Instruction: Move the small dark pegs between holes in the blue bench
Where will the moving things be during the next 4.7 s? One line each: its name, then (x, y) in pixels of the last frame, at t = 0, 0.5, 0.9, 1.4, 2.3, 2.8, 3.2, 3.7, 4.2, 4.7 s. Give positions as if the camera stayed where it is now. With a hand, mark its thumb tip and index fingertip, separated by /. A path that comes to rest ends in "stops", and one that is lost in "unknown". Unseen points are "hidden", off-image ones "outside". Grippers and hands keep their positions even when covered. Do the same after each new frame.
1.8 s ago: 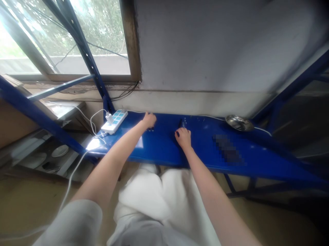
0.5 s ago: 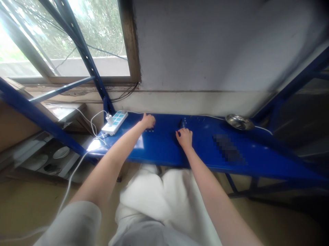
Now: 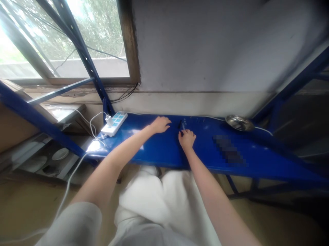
small dark peg: hidden hidden (179, 126) (175, 128) (164, 126) (164, 126) (166, 127) (167, 127) (164, 123) (156, 129)
small clear tube: hidden hidden hidden (184, 129) (173, 129) (173, 128) (174, 129) (170, 129) (164, 127) (156, 132)
left hand: (169, 126)/(171, 123) (177, 131)/(182, 123) (178, 128)/(180, 126) (175, 128)/(176, 129) (164, 126)/(163, 126) (164, 126)/(162, 126) (165, 127)/(165, 127) (170, 129)/(169, 128) (164, 124)/(164, 124) (156, 128)/(156, 128)
right hand: (181, 132)/(181, 131) (180, 133)/(182, 130) (179, 133)/(181, 129) (179, 131)/(182, 128) (176, 134)/(172, 132) (177, 132)/(174, 132) (178, 132)/(174, 131) (175, 133)/(173, 129) stops

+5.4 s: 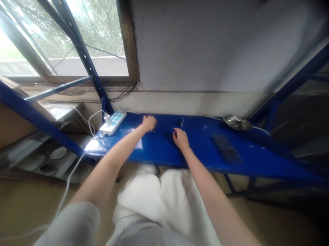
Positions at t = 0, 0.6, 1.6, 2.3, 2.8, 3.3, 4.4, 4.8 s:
small dark peg: hidden hidden (179, 124) (167, 133) (163, 134) (162, 134) (166, 134) (169, 135)
small clear tube: hidden hidden hidden (182, 125) (182, 125) (173, 128) (172, 131) (172, 134)
left hand: (153, 127)/(155, 127) (157, 119)/(159, 118) (178, 127)/(180, 122) (169, 133)/(169, 133) (165, 134)/(165, 134) (164, 134)/(163, 133) (167, 134)/(167, 133) (170, 135)/(171, 134)
right hand: (173, 132)/(172, 129) (174, 132)/(172, 129) (184, 131)/(184, 128) (178, 130)/(179, 128) (178, 127)/(178, 126) (179, 130)/(178, 130) (175, 132)/(173, 130) (177, 135)/(175, 131)

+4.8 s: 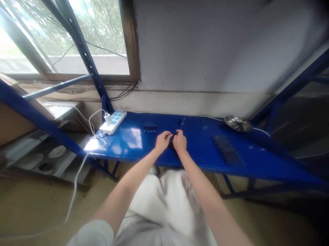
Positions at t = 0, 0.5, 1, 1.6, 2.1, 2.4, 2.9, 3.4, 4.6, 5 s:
small dark peg: (170, 135) (173, 123) (159, 128) stops
small dark peg: (180, 122) (180, 122) (180, 122) (180, 122) (180, 122) (180, 122) (177, 126) (175, 130) (165, 134) (164, 133)
small clear tube: (173, 135) (177, 126) (159, 131) stops
small clear tube: hidden hidden hidden hidden hidden hidden hidden (183, 126) (174, 131) (172, 133)
left hand: (171, 135)/(172, 134) (173, 122)/(173, 122) (159, 125)/(160, 125) (157, 125)/(159, 126) (161, 128)/(162, 125) (173, 123)/(177, 117) (179, 127)/(183, 118) (175, 130)/(176, 129) (165, 135)/(167, 134) (166, 135)/(165, 130)
right hand: (177, 135)/(176, 131) (181, 135)/(181, 129) (179, 135)/(178, 130) (180, 135)/(178, 130) (180, 135)/(179, 130) (182, 135)/(180, 130) (186, 135)/(183, 132) (182, 129)/(181, 126) (179, 131)/(179, 133) (176, 133)/(176, 134)

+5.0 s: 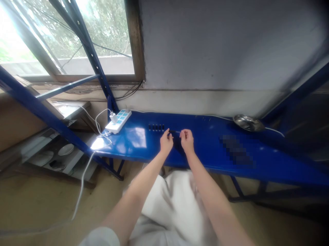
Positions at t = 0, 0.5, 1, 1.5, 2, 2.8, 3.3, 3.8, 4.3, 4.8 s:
small dark peg: (170, 133) (175, 133) (169, 128) (168, 128) (168, 128) (168, 128) (168, 128) (171, 127) (176, 122) (175, 122)
small clear tube: (178, 133) (174, 132) (171, 131) (168, 131) (168, 131) (168, 131) hidden hidden hidden hidden
left hand: (171, 135)/(170, 129) (174, 135)/(175, 126) (160, 133)/(162, 130) (160, 133)/(163, 132) (162, 132)/(167, 137) stops
right hand: (182, 132)/(182, 133) (175, 135)/(173, 133) (168, 130)/(169, 130) (168, 131)/(172, 126) (184, 131)/(185, 133) (181, 132)/(182, 130) (167, 132)/(169, 129) (171, 128)/(170, 127) (179, 125)/(175, 122) (185, 117)/(179, 130)

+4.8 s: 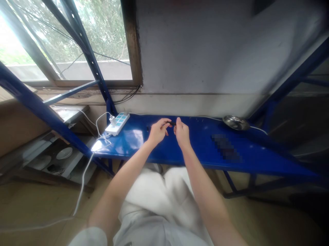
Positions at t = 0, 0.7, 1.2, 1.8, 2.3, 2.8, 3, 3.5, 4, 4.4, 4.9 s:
small dark peg: (170, 123) (166, 122) (161, 127) (169, 127) (178, 123) (180, 124) stops
small clear tube: hidden hidden (173, 126) (171, 124) hidden hidden hidden hidden (185, 125) (183, 122) (183, 122)
left hand: (168, 124)/(171, 122) (167, 118)/(165, 128) (164, 124)/(162, 126) (170, 126)/(168, 126) (165, 130)/(165, 132) (161, 135)/(161, 140) (161, 135)/(162, 140) (161, 135)/(162, 140) (163, 136)/(161, 129) (165, 134)/(160, 124) (162, 132)/(163, 127)
right hand: (179, 119)/(174, 130) (175, 118)/(175, 130) (176, 128)/(178, 128) (167, 130)/(168, 131) (176, 124)/(179, 126) (180, 126)/(180, 127) (180, 127)/(180, 127) (182, 128)/(181, 127) (184, 128)/(185, 125) (182, 130)/(181, 127) (176, 130)/(176, 127)

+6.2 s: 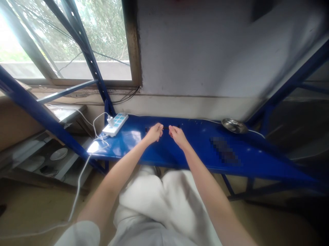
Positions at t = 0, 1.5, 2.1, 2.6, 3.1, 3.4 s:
small dark peg: (163, 129) (172, 130) (179, 128) stops
small clear tube: (170, 129) (176, 127) hidden hidden (183, 128) (182, 129)
left hand: (163, 126)/(162, 131) (166, 130)/(166, 132) (163, 138)/(164, 141) (163, 138)/(164, 142) (163, 139)/(165, 142) (160, 136)/(159, 133)
right hand: (169, 126)/(171, 135) (171, 131)/(172, 133) (178, 131)/(179, 132) stops

